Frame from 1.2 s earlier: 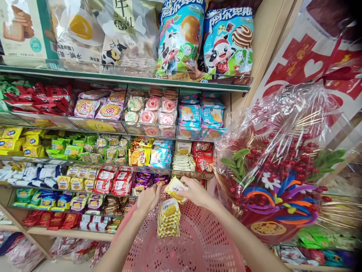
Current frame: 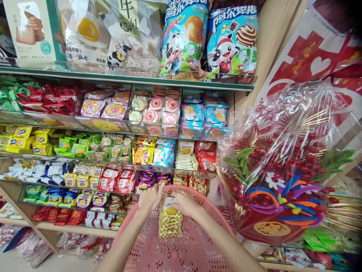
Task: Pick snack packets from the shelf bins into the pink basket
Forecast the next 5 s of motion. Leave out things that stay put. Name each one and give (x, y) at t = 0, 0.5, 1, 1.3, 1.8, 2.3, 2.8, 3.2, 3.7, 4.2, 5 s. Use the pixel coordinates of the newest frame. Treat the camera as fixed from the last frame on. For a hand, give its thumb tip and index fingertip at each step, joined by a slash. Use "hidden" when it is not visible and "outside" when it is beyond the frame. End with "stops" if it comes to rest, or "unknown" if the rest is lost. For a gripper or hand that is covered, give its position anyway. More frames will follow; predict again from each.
pink plastic basket: (175, 238) (177, 239) (177, 238) (178, 237) (179, 234) (179, 230) (175, 223) (176, 224) (177, 227) (178, 230) (176, 230)

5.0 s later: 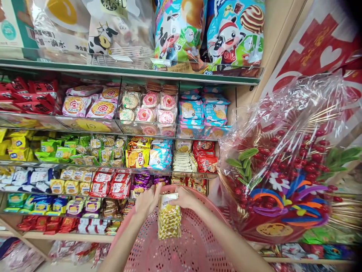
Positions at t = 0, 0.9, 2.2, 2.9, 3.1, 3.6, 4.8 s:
pink plastic basket: (175, 238) (177, 236) (172, 228) (173, 228) (174, 230) (174, 238) (174, 244)
left hand: (161, 186)/(157, 193) (162, 185)/(158, 192) (153, 187)/(150, 193) (156, 186)/(153, 192) (158, 186)/(154, 193) (158, 186)/(154, 194) (159, 189)/(155, 197)
right hand: (170, 204)/(173, 196) (174, 214)/(175, 197) (180, 147)/(179, 141) (185, 148)/(182, 147) (186, 149)/(184, 148) (185, 172)/(187, 171) unknown

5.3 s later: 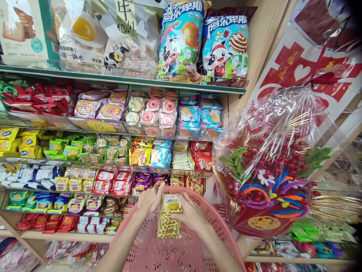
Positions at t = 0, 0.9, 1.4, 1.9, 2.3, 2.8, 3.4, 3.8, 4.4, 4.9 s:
pink plastic basket: (175, 239) (180, 236) (169, 236) (167, 228) (171, 231) (169, 235) (170, 238) (170, 237) (169, 237) (165, 239)
yellow and white biscuit packet: (171, 205) (177, 203) (155, 200) stops
red snack packet: hidden (203, 161) (203, 161) (203, 161) (204, 159) (204, 160) (204, 159) (203, 159) (194, 163) (185, 200)
left hand: (163, 185)/(159, 193) (171, 189)/(166, 196) (162, 192)/(161, 198) (157, 188)/(157, 191) (158, 190)/(158, 193) (155, 192)/(155, 195) stops
right hand: (172, 214)/(175, 196) (181, 220)/(180, 199) (169, 221)/(175, 201) (197, 168)/(193, 160) (208, 166)/(203, 153) (208, 166)/(201, 154) (207, 165)/(201, 154) (205, 164)/(200, 158) (191, 169)/(188, 162) unknown

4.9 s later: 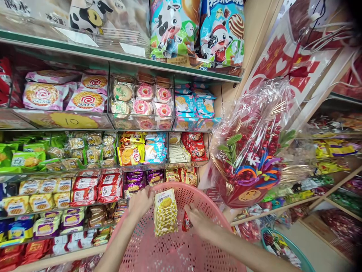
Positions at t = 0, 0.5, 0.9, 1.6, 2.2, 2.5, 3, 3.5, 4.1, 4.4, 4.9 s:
pink plastic basket: (171, 234) (169, 235) (170, 233) (171, 232) (171, 224) (171, 224) (170, 223) (170, 222) (170, 223) (170, 223) (171, 226)
red snack packet: (186, 192) (179, 222) (179, 222) (178, 224) (182, 225) stops

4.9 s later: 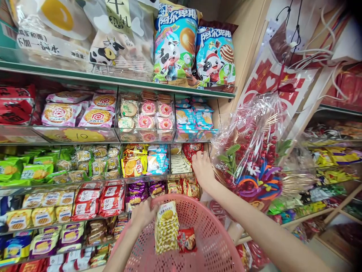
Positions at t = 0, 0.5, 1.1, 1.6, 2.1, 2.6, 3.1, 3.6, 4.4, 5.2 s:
pink plastic basket: (174, 243) (176, 253) (175, 257) (172, 255) (174, 253) (173, 252) (174, 247) (172, 239) (168, 235) (167, 235)
red snack packet: (197, 157) (188, 196) (190, 245) (185, 242) (185, 244) (183, 242) (182, 237) stops
red snack packet: hidden (198, 159) (198, 159) (198, 159) (198, 159) (198, 159) (198, 159) (198, 159) (194, 151) (192, 150)
left hand: (158, 201)/(153, 203) (158, 204)/(152, 204) (157, 206)/(151, 207) (153, 207)/(148, 204) (160, 206)/(154, 206) (159, 205)/(154, 206) (159, 204)/(154, 206) (156, 204)/(151, 204) (151, 204)/(145, 205) (149, 204)/(144, 205)
right hand: (199, 160)/(196, 158) (194, 206)/(190, 198) (194, 250)/(193, 236) (188, 244)/(184, 228) (189, 264)/(182, 230) (187, 261)/(180, 232) (189, 269)/(180, 227) (190, 177)/(190, 174) (187, 148)/(200, 146) (187, 149)/(197, 145)

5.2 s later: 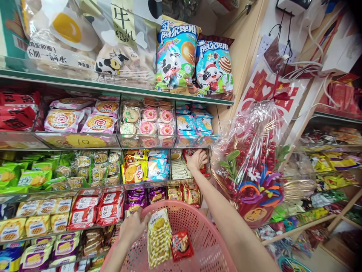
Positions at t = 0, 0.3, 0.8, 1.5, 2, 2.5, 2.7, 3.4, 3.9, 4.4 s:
pink plastic basket: (168, 246) (169, 246) (170, 252) (173, 260) (175, 264) (176, 265) (175, 264) (173, 260) (171, 256) (170, 252)
red snack packet: (192, 156) (189, 155) (184, 209) (188, 240) (186, 245) (187, 247) (186, 247) (185, 242) stops
left hand: (149, 212)/(143, 212) (150, 211)/(144, 213) (153, 208)/(146, 210) (156, 212)/(149, 212) (157, 213)/(150, 212) (157, 212)/(151, 211) (157, 212)/(150, 211) (156, 212)/(150, 212) (154, 212)/(148, 211) (153, 211)/(147, 210)
right hand: (188, 154)/(198, 150) (183, 156)/(193, 150) (182, 216)/(191, 195) (187, 250)/(197, 228) (182, 268)/(193, 228) (195, 268)/(188, 231) (192, 266)/(186, 230) (193, 247)/(180, 229) (189, 238)/(182, 210) (191, 166)/(202, 158)

